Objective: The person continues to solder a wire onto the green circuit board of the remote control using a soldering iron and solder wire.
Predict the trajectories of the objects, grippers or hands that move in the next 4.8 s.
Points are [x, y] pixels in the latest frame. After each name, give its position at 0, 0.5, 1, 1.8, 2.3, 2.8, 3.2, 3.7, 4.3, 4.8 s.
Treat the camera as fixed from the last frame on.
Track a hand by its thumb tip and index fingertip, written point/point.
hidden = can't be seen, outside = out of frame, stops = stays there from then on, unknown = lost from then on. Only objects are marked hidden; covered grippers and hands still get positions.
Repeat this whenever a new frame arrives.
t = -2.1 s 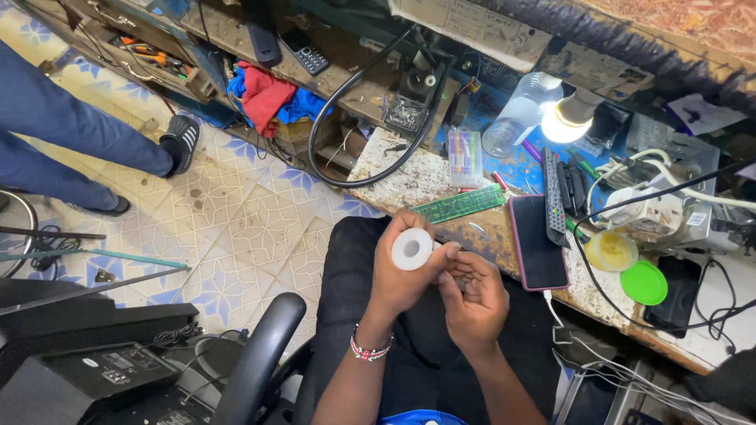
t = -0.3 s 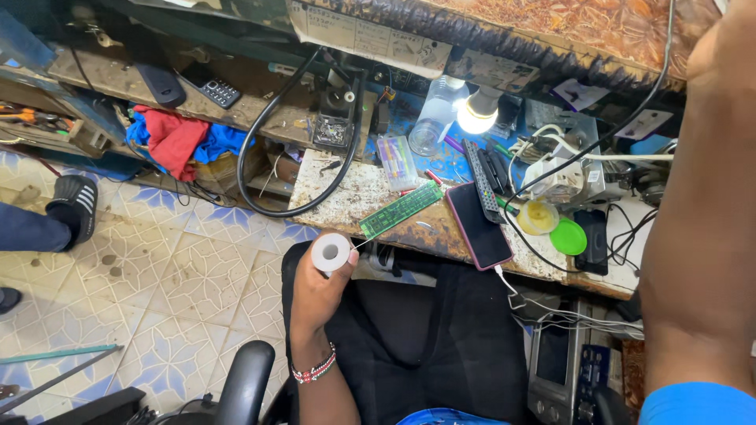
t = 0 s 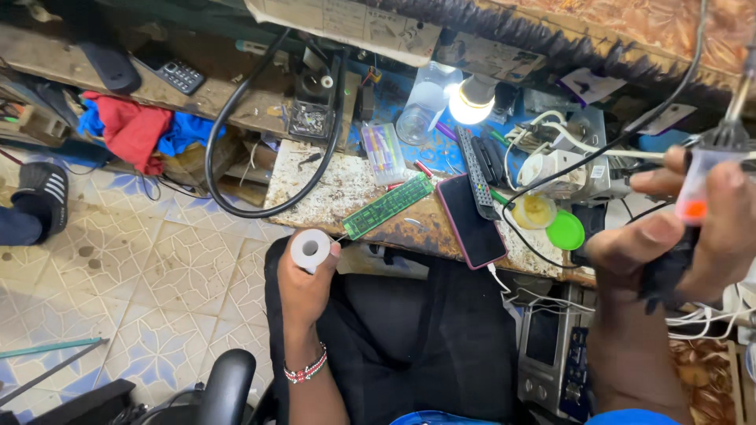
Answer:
white spool of solder wire: [310, 249] [327, 242] [351, 244] stops
soldering iron: [706, 177] [499, 272] [504, 275] [488, 265] [479, 260] [482, 261] [490, 267] [464, 251] [485, 261] [474, 256]
left hand: [338, 252]/[327, 253] [351, 237]/[339, 233] [358, 237]/[357, 237] stops
right hand: [680, 229]/[730, 172] [504, 276]/[524, 282] [502, 266]/[485, 287] [505, 279]/[491, 261] [490, 259]/[495, 266] [493, 265]/[492, 274] [503, 272]/[505, 269] [473, 248]/[484, 259] [501, 265]/[495, 266] [485, 251]/[492, 260]

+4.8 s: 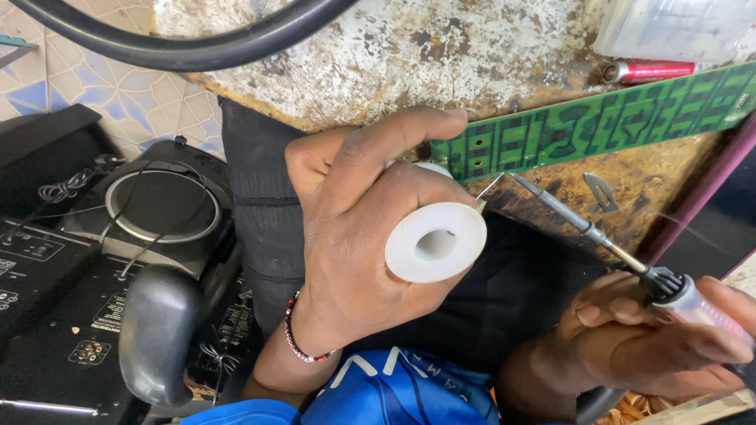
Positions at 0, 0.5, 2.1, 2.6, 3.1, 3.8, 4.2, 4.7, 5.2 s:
white spool of solder wire: [435, 241] [434, 242] [426, 251] [423, 251] [422, 265] [491, 238] [494, 237] [498, 237] [493, 241]
soldering iron: [669, 290] [674, 295] [676, 302] [661, 296] [713, 310] [730, 292] [716, 284] [711, 278] [712, 279]
green circuit board: [604, 120] [606, 121] [598, 131] [599, 128] [619, 133] [644, 120] stops
left hand: [474, 213]/[472, 223] [473, 215]/[471, 227] [465, 230]/[464, 239] [462, 229]/[462, 237] [473, 250]/[475, 244] [523, 213]/[534, 209] [526, 208]/[530, 204] [528, 206]/[530, 202] [531, 214]/[526, 209]
right hand: [728, 340]/[700, 315] [735, 369]/[667, 318] [681, 327]/[720, 347] [684, 300]/[722, 363] [731, 367]/[751, 329] outside outside/[741, 305] outside/[737, 305] outside/[738, 303]

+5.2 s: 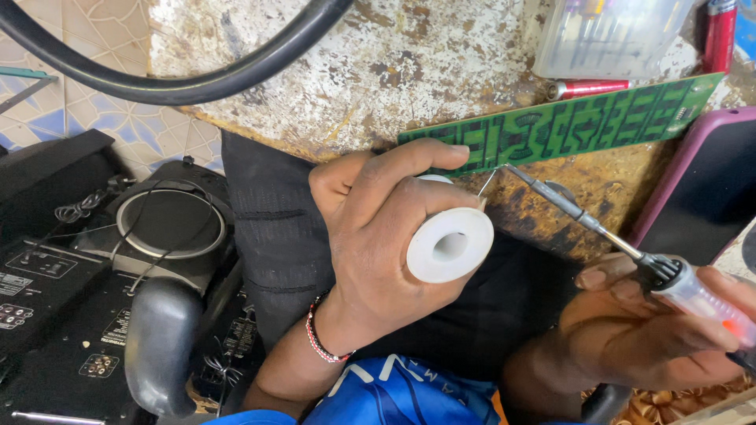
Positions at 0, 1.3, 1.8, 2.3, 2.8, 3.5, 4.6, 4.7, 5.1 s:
white spool of solder wire: [449, 243] [451, 243] [449, 244] [448, 246] [446, 247] [445, 247] [334, 249] stops
soldering iron: [664, 275] [658, 280] [656, 275] [656, 275] [656, 276] [676, 284] [668, 297] stops
green circuit board: [562, 128] [563, 129] [564, 128] [564, 129] [563, 129] [563, 129] [544, 141] stops
left hand: [480, 217]/[478, 213] [479, 214]/[478, 213] [482, 220]/[477, 217] [483, 227]/[474, 221] [482, 225]/[471, 223] [482, 230]/[472, 226] [400, 210]/[371, 210] [400, 212]/[372, 211] [403, 218]/[373, 213]
right hand: [712, 337]/[693, 297] [716, 347]/[702, 300] [712, 345]/[705, 301] [718, 346]/[701, 302] [710, 347]/[705, 299] [723, 355]/[703, 306] [734, 374]/[712, 298] [734, 376]/[714, 299] [730, 376]/[705, 299]

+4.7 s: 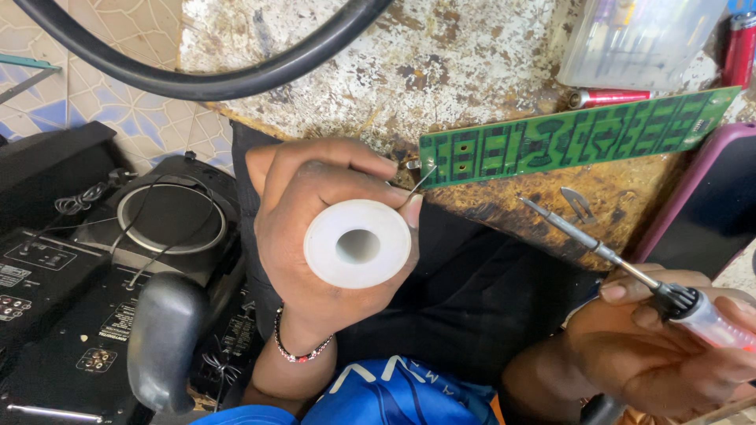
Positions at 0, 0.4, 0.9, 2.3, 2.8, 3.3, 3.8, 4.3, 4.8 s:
white spool of solder wire: [357, 244] [360, 244] [361, 247] [348, 199] [346, 217] [327, 270] [371, 260] [369, 273] [366, 275]
green circuit board: [578, 138] [578, 138] [578, 138] [578, 138] [578, 138] [578, 138] [563, 162] [574, 172] [563, 171]
small metal blade: [578, 203] [578, 203] [578, 203] [578, 203] [578, 203] [578, 203] [509, 245] [502, 205] [497, 224]
left hand: [424, 210]/[397, 207] [426, 215]/[397, 209] [427, 216]/[400, 211] [394, 194]/[365, 208] [389, 201]/[362, 228] [396, 261]/[386, 235] [446, 229]/[418, 156] [447, 248]/[429, 181] [443, 233]/[424, 176]
right hand: [743, 382]/[725, 306] [739, 382]/[716, 306] [733, 395]/[707, 324] unknown

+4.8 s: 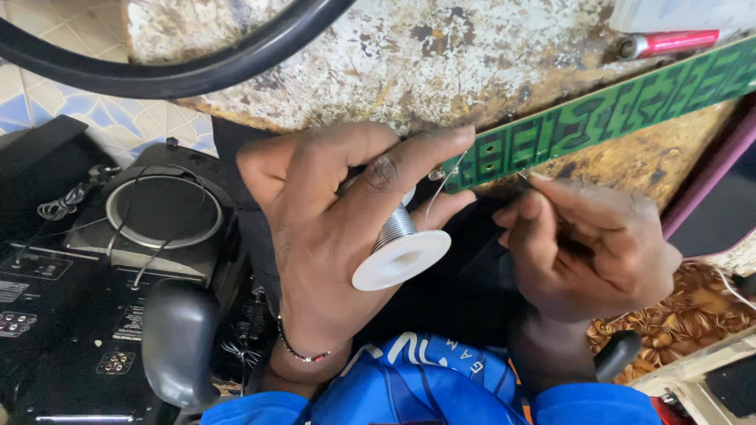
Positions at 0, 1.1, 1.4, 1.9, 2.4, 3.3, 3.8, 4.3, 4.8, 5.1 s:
white spool of solder wire: [399, 250] [397, 252] [397, 251] [396, 247] [392, 241] [381, 238] [384, 233] stops
green circuit board: [602, 116] [593, 118] [595, 115] [585, 119] [525, 152] [493, 176] [489, 174] stops
small metal blade: [524, 181] [518, 176] [520, 175] [515, 173] [513, 169] [517, 186] [512, 186] [508, 183] stops
left hand: [476, 197]/[455, 137] [469, 195]/[451, 137] [471, 195]/[450, 136] [473, 194]/[455, 138] [487, 211]/[448, 171] [479, 231]/[401, 233] [469, 228]/[387, 228] [470, 228]/[380, 235] [469, 228]/[391, 223] [470, 228]/[388, 223]
right hand: [540, 193]/[537, 178] [533, 183]/[531, 173] [535, 184]/[534, 173] [533, 176]/[532, 173] [534, 188]/[544, 182] [536, 218]/[544, 210] [527, 224]/[532, 209] [522, 225]/[526, 196] [526, 217]/[531, 196] [523, 218]/[530, 196]

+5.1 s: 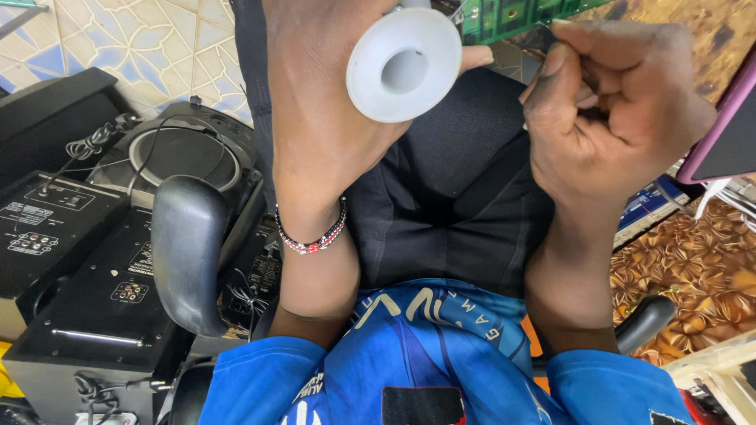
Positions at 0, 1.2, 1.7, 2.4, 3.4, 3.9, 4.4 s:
green circuit board: [523, 15] outside outside outside outside stops
left hand: [502, 61]/[408, 51] [502, 28]/outside [500, 28]/outside [509, 29]/outside [510, 42]/outside stops
right hand: [563, 56]/[571, 40] [558, 62]/[563, 46] stops

